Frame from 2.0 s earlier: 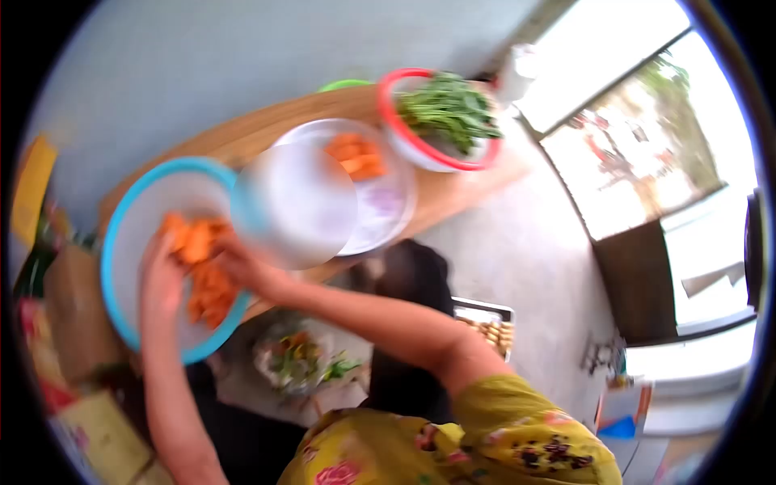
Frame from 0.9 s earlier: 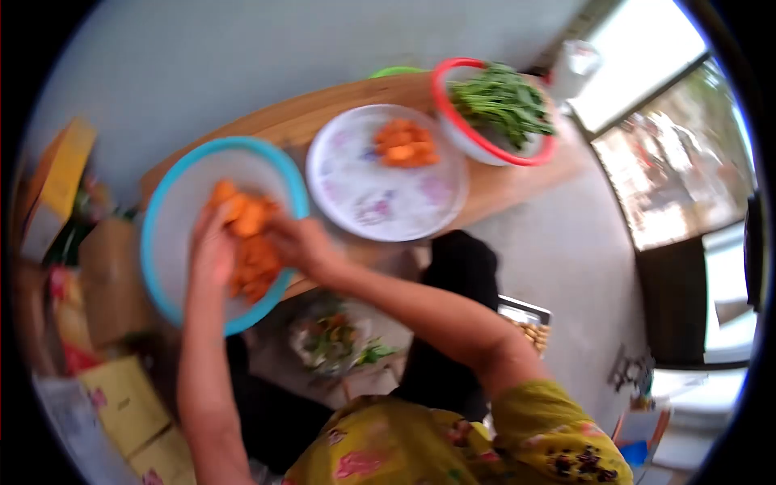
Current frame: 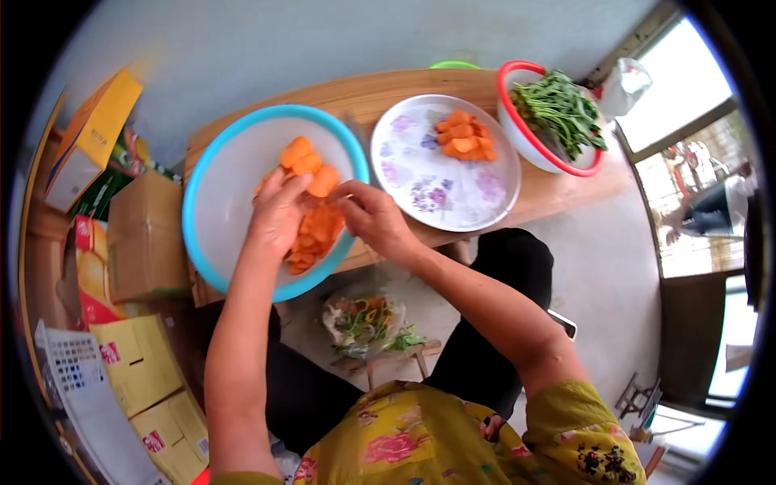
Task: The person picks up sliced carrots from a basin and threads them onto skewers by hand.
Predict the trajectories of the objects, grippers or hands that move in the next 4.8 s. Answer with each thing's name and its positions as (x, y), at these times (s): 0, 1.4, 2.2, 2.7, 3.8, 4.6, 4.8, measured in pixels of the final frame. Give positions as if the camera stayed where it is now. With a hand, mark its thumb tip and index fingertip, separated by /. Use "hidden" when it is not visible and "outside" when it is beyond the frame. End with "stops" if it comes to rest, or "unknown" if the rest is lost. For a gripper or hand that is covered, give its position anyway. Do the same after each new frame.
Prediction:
skewer loaded with carrot slices: (310, 170) (457, 141) stops
thin metal skewer: hidden hidden hidden (391, 232) (354, 352) (401, 277) (405, 267)
left hand: (307, 173)/(304, 153) (285, 183)/(293, 174) (294, 185)/(301, 177) (305, 193)/(310, 191) (306, 290)/(313, 283) (290, 169)/(279, 164) (301, 163)/(286, 158)
right hand: (341, 202)/(334, 201) (456, 201)/(456, 205) (402, 240)/(403, 239) (399, 249)/(401, 257) (391, 393)/(390, 378) (407, 284)/(397, 293) (411, 278)/(400, 285)

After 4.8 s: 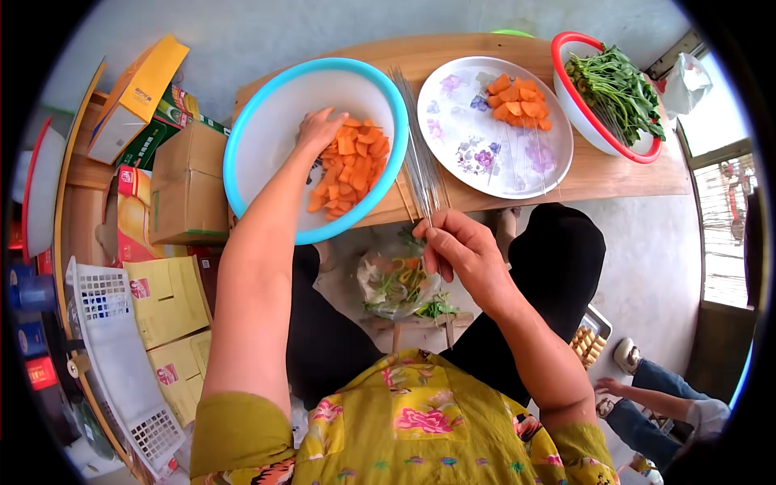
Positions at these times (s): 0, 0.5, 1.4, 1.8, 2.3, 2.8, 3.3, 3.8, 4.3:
thin metal skewer: (428, 218) (428, 226) (407, 248) (403, 248) (408, 251) (411, 266) (406, 268) (405, 264) (407, 261)
squarish carrot slice: hidden hidden hidden hidden (325, 173) (340, 177) (343, 177) (347, 180) (349, 179)
left hand: (343, 115)/(330, 109) (365, 156)/(359, 146) (324, 176)/(331, 165) (340, 201)/(340, 186) (327, 180)/(330, 179) (331, 181)/(336, 173) (335, 179)/(336, 171) (339, 177)/(342, 176) (338, 174)/(343, 174)
right hand: (432, 231)/(420, 238) (432, 234)/(420, 241) (410, 244)/(401, 243) (403, 244)/(395, 245) (403, 247)/(395, 246) (393, 248)/(387, 247) (390, 251)/(382, 248) (389, 249)/(382, 244) (389, 244)/(381, 237)

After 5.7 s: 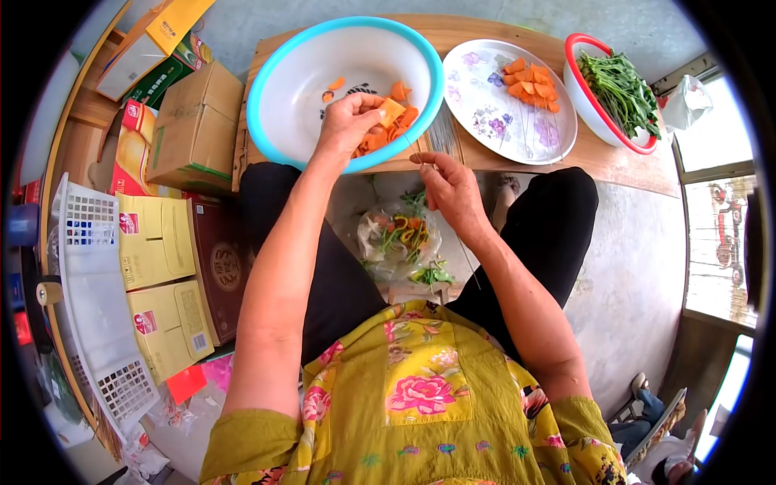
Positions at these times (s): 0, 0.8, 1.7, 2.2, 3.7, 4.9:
thin metal skewer: (438, 189) (429, 180) (426, 174) (426, 174) (419, 173) (438, 146)
squarish carrot slice: (390, 113) (397, 123) (397, 125) (398, 129) (396, 129) (428, 118)
left hand: (380, 111)/(382, 106) (390, 121)/(393, 117) (384, 116)/(388, 115) (391, 120)/(393, 120) (386, 120)/(401, 118) (352, 97)/(358, 100)
right hand: (426, 170)/(416, 165) (423, 170)/(417, 157) (428, 172)/(417, 152) (426, 174)/(418, 154) (422, 167)/(409, 143) (441, 144)/(437, 134)

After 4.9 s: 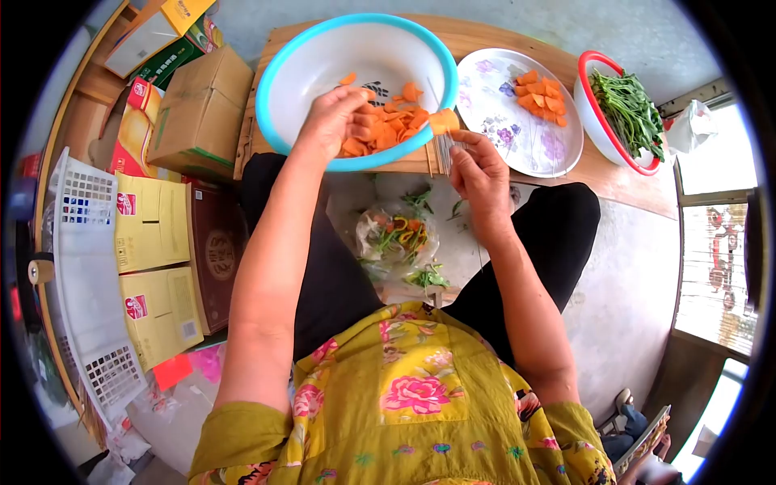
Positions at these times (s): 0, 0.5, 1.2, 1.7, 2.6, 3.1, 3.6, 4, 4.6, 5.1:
thin metal skewer: (450, 152) (453, 161) (429, 175) (428, 176) (430, 170) (428, 169) stops
squarish carrot slice: (443, 122) (447, 128) (412, 149) (411, 148) (414, 141) stops
rounded carrot slice: hidden (362, 104) (380, 104) (386, 104) (399, 110) (390, 107) stops
left hand: (367, 94)/(372, 97) (371, 128)/(369, 121) (373, 99)/(376, 100) (380, 99)/(381, 98) (393, 104)/(396, 104) (379, 97)/(386, 98) (373, 95)/(382, 99) (376, 97)/(385, 102) (381, 99)/(391, 106) (379, 97)/(386, 93)
right hand: (454, 150)/(450, 139) (458, 156)/(454, 146) (429, 174)/(424, 167) (427, 175)/(422, 167) (429, 169)/(425, 159) (428, 170)/(422, 158) stops

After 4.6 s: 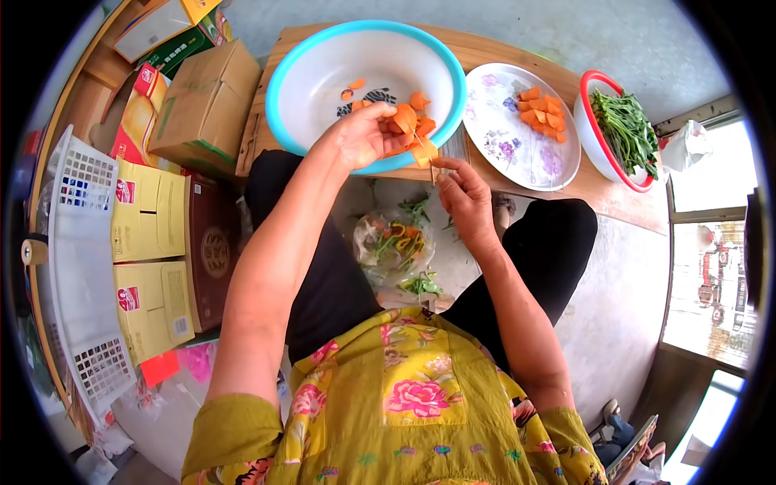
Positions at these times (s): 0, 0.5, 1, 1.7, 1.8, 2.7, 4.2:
thin metal skewer: (433, 178) (432, 176) (434, 175) (445, 176) (439, 175) (438, 174) (430, 160)
squarish carrot slice: (424, 152) (422, 147) (426, 148) (436, 154) (429, 154) (427, 153) (419, 131)
left hand: (397, 105)/(405, 112) (395, 103)/(400, 100) (412, 112)/(412, 106) (406, 118)/(405, 111) (406, 119)/(405, 112) (409, 119)/(410, 115) (414, 113)/(403, 94)
right hand: (439, 179)/(434, 164) (437, 174)/(430, 162) (441, 176)/(437, 163) (452, 180)/(449, 164) (445, 180)/(440, 165) (442, 177)/(437, 166) (436, 171)/(424, 171)

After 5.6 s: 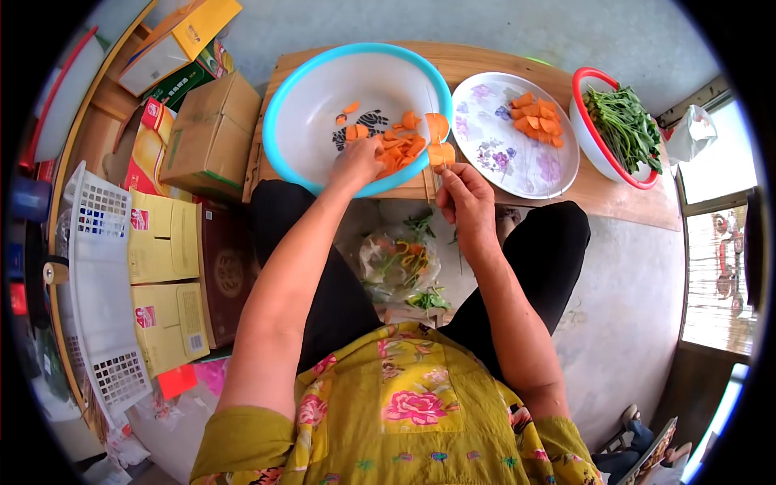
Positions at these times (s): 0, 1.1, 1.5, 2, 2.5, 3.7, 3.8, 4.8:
thin metal skewer: (445, 176) (432, 193) (428, 199) (422, 203) (420, 204) (424, 205) (424, 205) (432, 199)
squarish carrot slice: (440, 154) (427, 172) (423, 178) (416, 184) (412, 187) (416, 185) (417, 185) (423, 182)
rounded carrot slice: (436, 127) (417, 147) (412, 154) (403, 160) (400, 165) (403, 163) stops
angular carrot slice: hidden (388, 146) (386, 143) (383, 132) (376, 125) (379, 126) (380, 126) (384, 132)
left hand: (381, 162)/(377, 152) (380, 142)/(379, 140) (378, 138)/(379, 138) (375, 129)/(379, 123) (367, 127)/(367, 121) (371, 128)/(373, 121) (372, 127)/(375, 122) (374, 130)/(379, 125)
right hand: (447, 171)/(437, 173) (435, 189)/(427, 191) (431, 194)/(426, 197) (423, 200)/(421, 206) (421, 203)/(417, 207) (425, 203)/(421, 205) (425, 202)/(422, 205) (435, 199)/(432, 193)

